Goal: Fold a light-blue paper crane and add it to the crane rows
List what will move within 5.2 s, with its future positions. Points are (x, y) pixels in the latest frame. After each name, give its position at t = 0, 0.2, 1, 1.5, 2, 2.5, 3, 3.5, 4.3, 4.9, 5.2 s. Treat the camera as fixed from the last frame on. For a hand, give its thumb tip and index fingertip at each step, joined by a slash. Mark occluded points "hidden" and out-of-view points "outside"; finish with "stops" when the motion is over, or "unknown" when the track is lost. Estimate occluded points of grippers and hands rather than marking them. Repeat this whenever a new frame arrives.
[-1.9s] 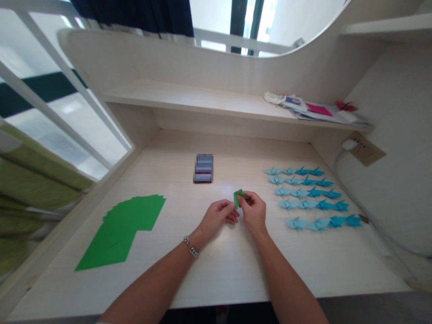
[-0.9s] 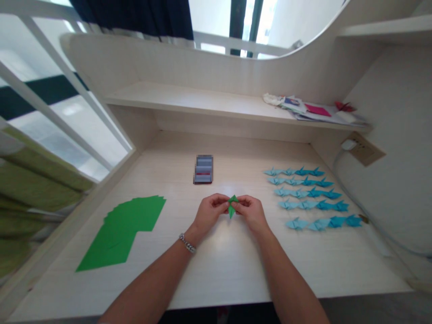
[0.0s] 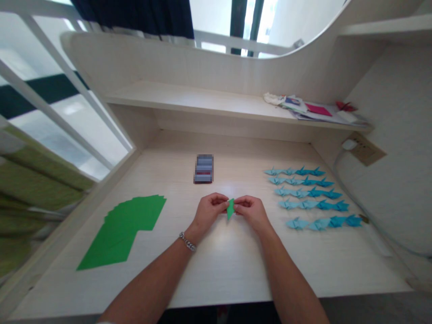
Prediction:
green folded origami paper: (231, 208) (230, 209) (236, 206) (235, 207) (231, 204) (235, 202) (234, 204) (231, 201) stops
left hand: (231, 205)/(228, 201) (231, 204)/(228, 199) (234, 208)/(235, 209) (233, 208)/(232, 214) (230, 202)/(229, 205) (233, 207)/(231, 212) (229, 202)/(229, 204) (229, 202)/(228, 195) (229, 201)/(228, 196) (230, 202)/(230, 200) (229, 202)/(230, 200)

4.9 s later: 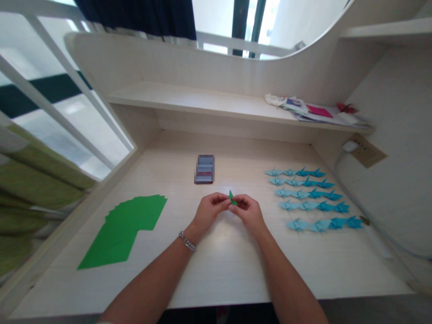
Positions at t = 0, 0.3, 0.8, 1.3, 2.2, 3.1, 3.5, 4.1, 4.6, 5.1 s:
green folded origami paper: (232, 199) (231, 202) (230, 207) (232, 209) (233, 212) (233, 206) (230, 201) (227, 204) (227, 200) (227, 204)
left hand: (231, 202)/(231, 201) (230, 202)/(231, 200) (230, 202)/(230, 201) (232, 204)/(231, 203) (232, 206)/(229, 200) (233, 206)/(229, 198) (230, 204)/(226, 192) (227, 199)/(227, 202) stops
right hand: (230, 208)/(233, 201) (234, 205)/(233, 200) (233, 204)/(231, 204) (234, 202)/(232, 202) (234, 204)/(237, 199) (234, 202)/(234, 206) (231, 204)/(231, 207) (227, 208)/(228, 213) (227, 209)/(228, 216) (231, 204)/(231, 206)

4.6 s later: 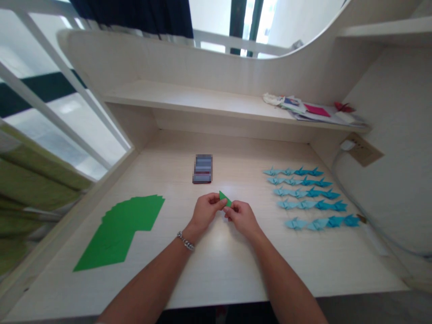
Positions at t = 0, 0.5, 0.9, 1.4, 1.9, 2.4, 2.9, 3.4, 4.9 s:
right hand: (225, 208)/(227, 216) (230, 203)/(229, 206) (230, 204)/(231, 203) (233, 201)/(232, 193) (233, 202)/(233, 194) (231, 204)/(232, 201) (232, 204)/(231, 201) (235, 200)/(233, 202) (230, 205)/(235, 203)

